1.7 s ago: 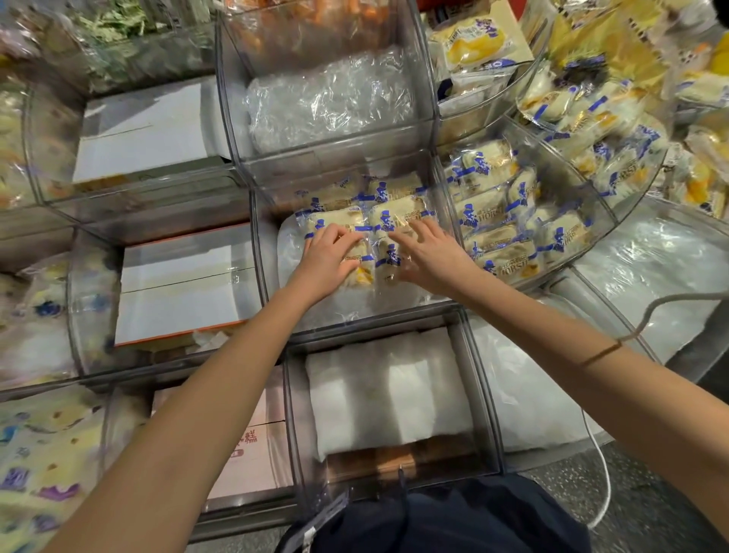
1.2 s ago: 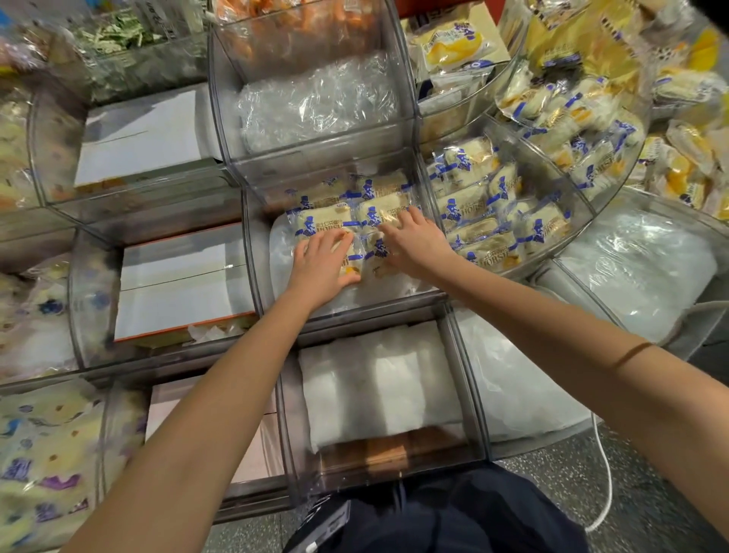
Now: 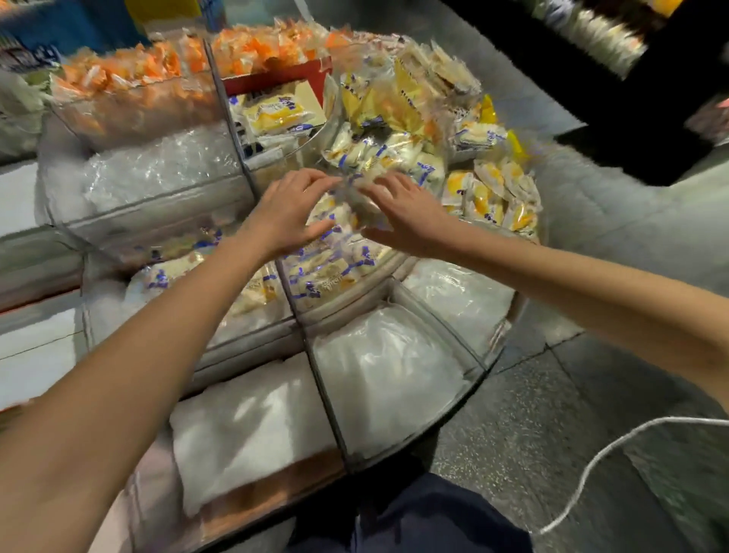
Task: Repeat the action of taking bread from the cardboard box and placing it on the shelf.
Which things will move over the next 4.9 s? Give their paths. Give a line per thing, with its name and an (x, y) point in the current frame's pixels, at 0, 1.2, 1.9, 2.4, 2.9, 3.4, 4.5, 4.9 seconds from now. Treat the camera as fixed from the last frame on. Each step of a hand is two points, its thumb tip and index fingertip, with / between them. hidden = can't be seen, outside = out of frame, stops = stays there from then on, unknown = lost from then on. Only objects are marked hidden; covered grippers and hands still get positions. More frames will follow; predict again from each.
left hand: (336, 222)/(340, 177) outside unknown
right hand: (367, 230)/(366, 182) outside unknown

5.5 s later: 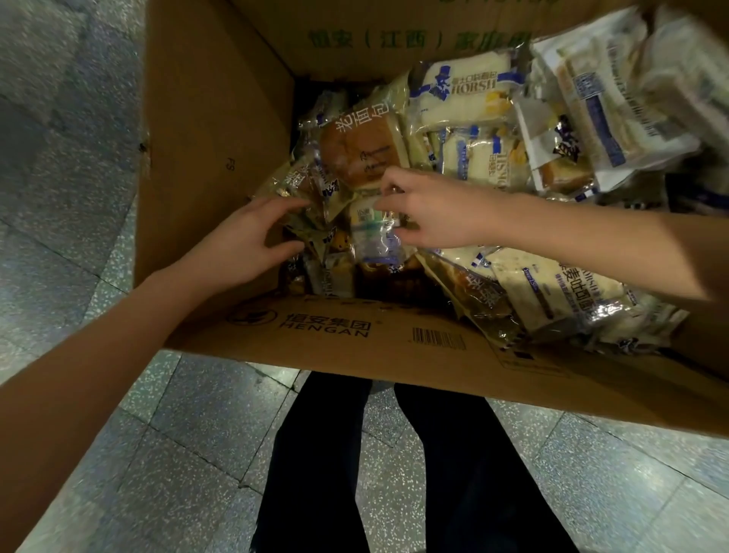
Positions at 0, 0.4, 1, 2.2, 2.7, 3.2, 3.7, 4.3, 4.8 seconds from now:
white bread packet with blue print: (376, 231) (367, 239) (390, 148) (411, 160) (381, 35) hidden hidden hidden hidden
white bread packet with blue print: hidden hidden (342, 274) (314, 243) (180, 191) hidden hidden hidden hidden
left hand: (301, 244)/(309, 197) (300, 248)/(312, 205) (323, 283)/(345, 254) (289, 208)/(283, 211) (43, 112)/(3, 136) unknown
right hand: (393, 234)/(367, 201) (389, 240)/(355, 236) (409, 147)/(404, 123) (425, 153)/(439, 126) outside unknown

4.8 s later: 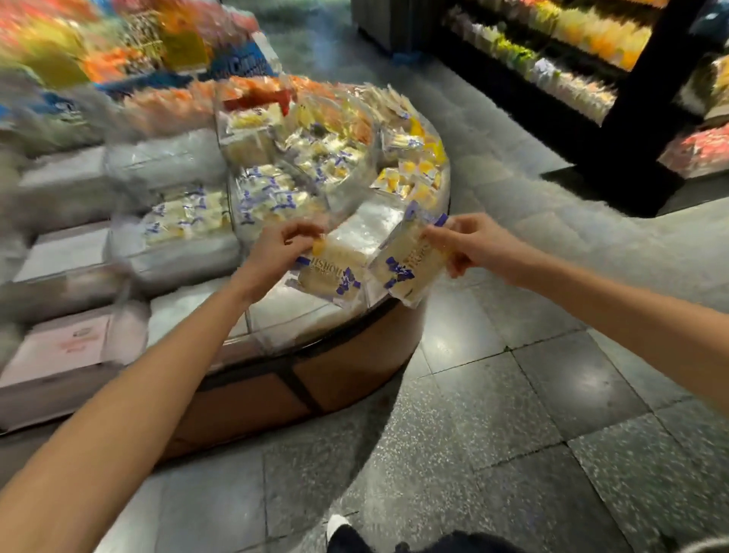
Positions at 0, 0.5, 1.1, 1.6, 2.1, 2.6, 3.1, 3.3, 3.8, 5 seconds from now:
white bread packet with blue print: (410, 262) (178, 234) (156, 186) (156, 188) (168, 212) (177, 215) (182, 222) (189, 230) (184, 224) (158, 208)
white bread packet with blue print: (330, 271) (126, 258) (109, 219) (91, 195) (129, 222) (138, 226) (144, 232) (148, 232) (144, 231) (118, 213)
left hand: (306, 241)/(320, 232) (133, 247)/(128, 231) (113, 234)/(108, 213) (110, 197)/(102, 182) (158, 229)/(157, 226) (170, 234)/(175, 230) (161, 239)/(162, 237) (162, 238)/(168, 238) (160, 239)/(174, 232) (233, 219)/(251, 206)
right hand: (417, 229)/(419, 244) (211, 214)/(205, 180) (180, 176)/(176, 158) (186, 182)/(188, 171) (197, 209)/(197, 205) (196, 220)/(190, 207) (189, 226)/(188, 218) (207, 244)/(194, 234) (203, 231)/(190, 222) (258, 226)/(271, 204)

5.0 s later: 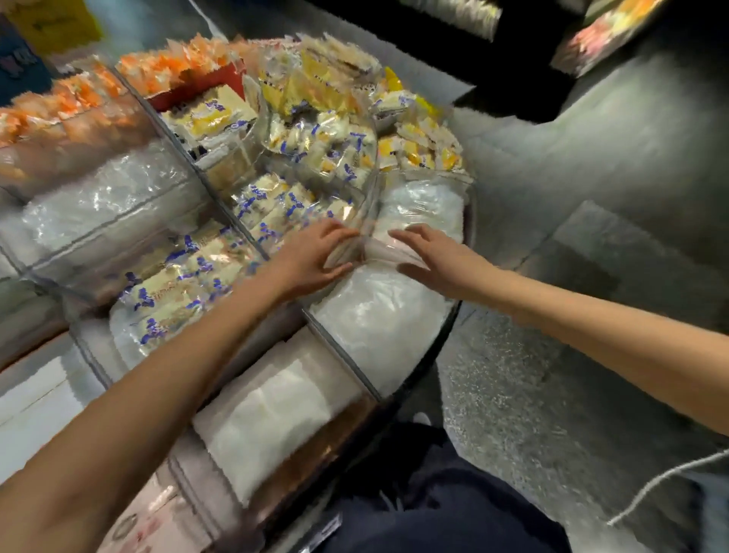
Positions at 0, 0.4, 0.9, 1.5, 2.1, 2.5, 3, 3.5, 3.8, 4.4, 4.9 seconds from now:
left hand: (358, 268)/(355, 239) (566, 288)/(586, 262) outside outside outside outside outside outside outside outside outside
right hand: (402, 267)/(396, 229) (624, 310)/(639, 267) outside outside outside outside outside outside outside outside outside

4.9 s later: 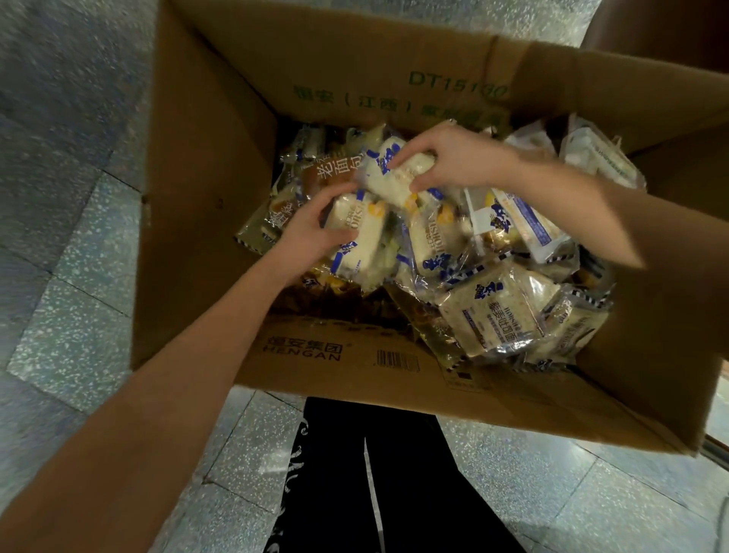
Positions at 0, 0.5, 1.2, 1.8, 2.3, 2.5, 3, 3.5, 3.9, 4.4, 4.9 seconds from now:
white bread packet with blue print: (398, 173) (365, 155) hidden hidden hidden outside outside outside outside outside outside
white bread packet with blue print: (355, 234) (262, 220) hidden hidden outside outside outside outside outside outside outside
left hand: (354, 235)/(358, 189) (252, 227)/(238, 141) unknown
right hand: (406, 192)/(385, 167) (373, 172)/(339, 122) unknown

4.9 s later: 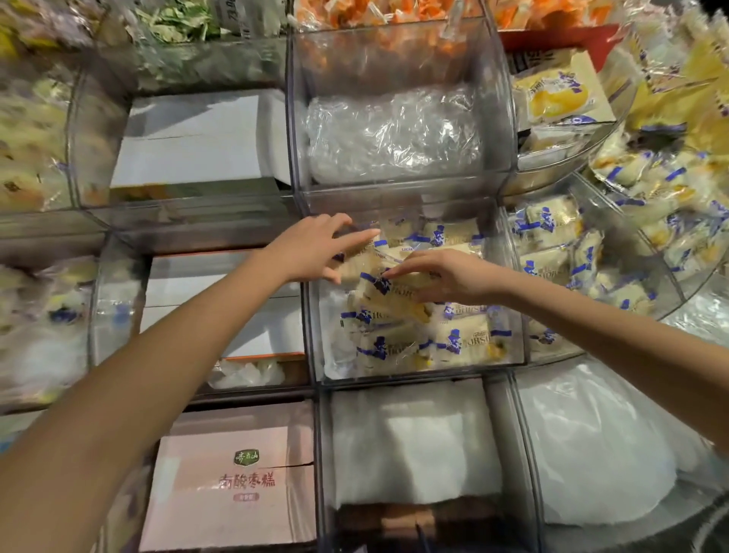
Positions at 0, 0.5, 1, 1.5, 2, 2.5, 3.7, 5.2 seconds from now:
white bread packet with blue print: (395, 292) (397, 295) (362, 281) (357, 285) (356, 285) hidden hidden hidden
white bread packet with blue print: (359, 258) (358, 257) (347, 244) (347, 244) (347, 244) (347, 244) hidden hidden
left hand: (339, 273)/(375, 223) (339, 267)/(372, 222) (304, 260)/(314, 218) (303, 264)/(312, 229) (315, 278)/(322, 240) (414, 321)/(416, 272) outside unknown
right hand: (412, 297)/(384, 276) (417, 297)/(387, 279) (362, 280)/(338, 268) (361, 308)/(349, 285) (361, 300)/(341, 260) (488, 325)/(473, 274) outside unknown

